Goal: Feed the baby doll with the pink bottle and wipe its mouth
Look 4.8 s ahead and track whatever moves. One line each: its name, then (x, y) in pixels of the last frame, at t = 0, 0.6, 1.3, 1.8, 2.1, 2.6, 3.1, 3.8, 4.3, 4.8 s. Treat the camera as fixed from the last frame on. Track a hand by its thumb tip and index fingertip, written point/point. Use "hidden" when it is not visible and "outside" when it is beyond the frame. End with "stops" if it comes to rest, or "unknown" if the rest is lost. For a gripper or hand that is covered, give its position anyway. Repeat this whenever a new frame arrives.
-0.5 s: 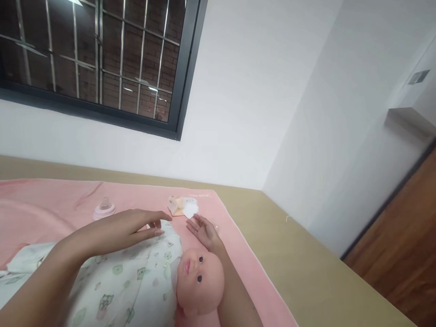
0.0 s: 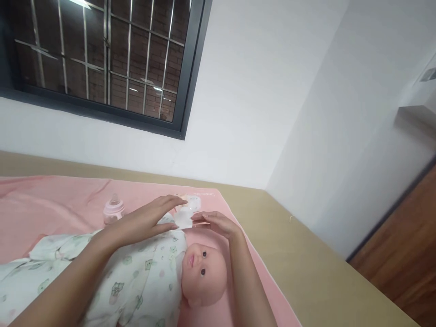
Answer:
white wipe: (183, 218) (173, 205) (165, 241) (176, 261) (176, 261) (178, 255) (184, 247) (188, 254) (189, 252) (182, 257)
left hand: (178, 226)/(186, 205) (169, 185)/(180, 198) (181, 234)/(185, 224) (186, 264)/(189, 265) (185, 263)/(187, 264) (182, 254)/(182, 257) (187, 247)/(189, 250) (188, 256)/(192, 257) (190, 252)/(194, 257) (184, 256)/(188, 262)
right hand: (202, 215)/(194, 218) (188, 237)/(177, 208) (200, 224)/(192, 206) (193, 229)/(190, 226) stops

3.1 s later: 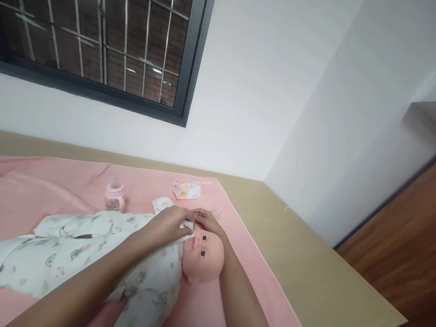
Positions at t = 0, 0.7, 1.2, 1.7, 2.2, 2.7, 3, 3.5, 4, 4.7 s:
white wipe: (185, 231) (189, 238) (189, 236) (182, 240) (183, 246) (182, 243) (181, 238) (186, 231) (189, 229) (190, 237)
left hand: (188, 231)/(190, 234) (189, 239)/(193, 241) (191, 235)/(194, 241) (184, 239)/(189, 244) (181, 247)/(185, 251) (179, 242)/(183, 247) (178, 237)/(182, 242) (183, 232)/(188, 236) (186, 230)/(195, 233) (188, 238)/(192, 243)

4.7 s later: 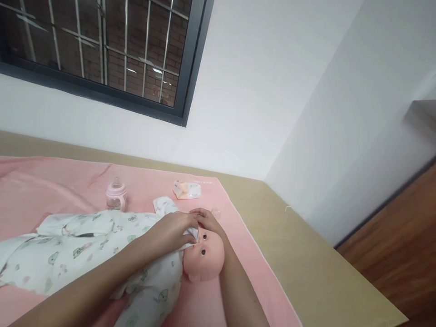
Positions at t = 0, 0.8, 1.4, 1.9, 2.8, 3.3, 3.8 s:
white wipe: (190, 236) (188, 227) (173, 213) (174, 211) (191, 192) (191, 195) (191, 195)
left hand: (188, 237)/(192, 242) (189, 226)/(193, 228) (174, 213)/(184, 199) (177, 216)/(183, 194) (130, 175)/(124, 169) (117, 198)/(118, 183) (116, 200)/(118, 190)
right hand: (192, 217)/(190, 214) (192, 217)/(191, 214) (196, 212)/(190, 208) (188, 215)/(178, 214) (195, 202)/(194, 192) (216, 208)/(213, 202) (214, 215)/(217, 203)

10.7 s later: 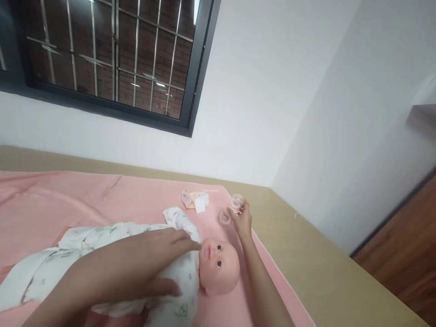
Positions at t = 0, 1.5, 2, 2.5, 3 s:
pink baby bottle: (229, 213) (158, 199) (138, 202) (136, 205) (135, 208)
clear bottle cap: (237, 201) (238, 206) (232, 222) (232, 222) (235, 218)
left hand: (174, 278)/(199, 245) (152, 207)/(161, 192) (134, 208)/(137, 192) unknown
right hand: (229, 208)/(240, 198) (230, 209)/(240, 200) (227, 222)/(240, 213) (228, 218)/(240, 213) (234, 216)/(241, 211)

